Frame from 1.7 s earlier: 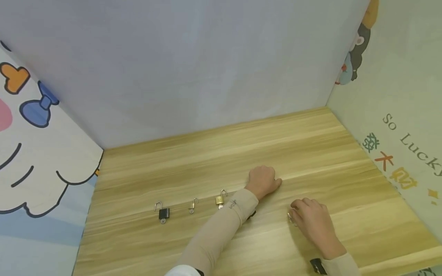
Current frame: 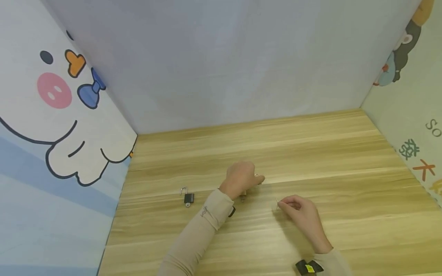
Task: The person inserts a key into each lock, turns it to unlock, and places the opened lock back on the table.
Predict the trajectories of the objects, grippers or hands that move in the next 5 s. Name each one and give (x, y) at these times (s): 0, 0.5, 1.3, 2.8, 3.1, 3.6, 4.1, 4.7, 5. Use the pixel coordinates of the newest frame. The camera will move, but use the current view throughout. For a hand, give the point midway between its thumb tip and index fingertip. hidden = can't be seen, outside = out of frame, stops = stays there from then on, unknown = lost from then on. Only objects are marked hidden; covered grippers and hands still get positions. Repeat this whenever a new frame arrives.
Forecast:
small silver key: (278, 204) (263, 192) (261, 187) (260, 185) (259, 185) (259, 185) (258, 186) (260, 186) (262, 188)
right hand: (273, 199) (260, 188) (259, 184) (257, 182) (256, 184) (254, 183) (253, 184) (256, 184) (266, 184)

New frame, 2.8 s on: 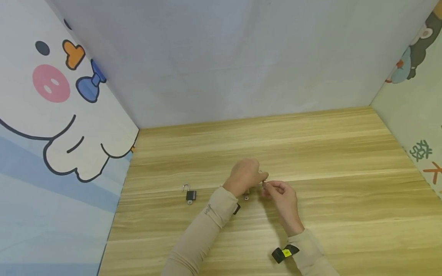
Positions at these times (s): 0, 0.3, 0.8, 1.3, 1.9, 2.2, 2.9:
small brass padlock: (261, 173) (261, 174) (260, 173) (262, 175) (262, 176) (265, 178) (270, 184)
small silver key: (264, 184) (263, 184) (263, 184) (262, 186) (263, 186) (266, 188) (269, 194)
left hand: (256, 174) (256, 174) (256, 175) (256, 176) (256, 176) (259, 178) (264, 183)
right hand: (260, 182) (260, 183) (257, 183) (256, 183) (260, 183) (270, 184) (280, 186)

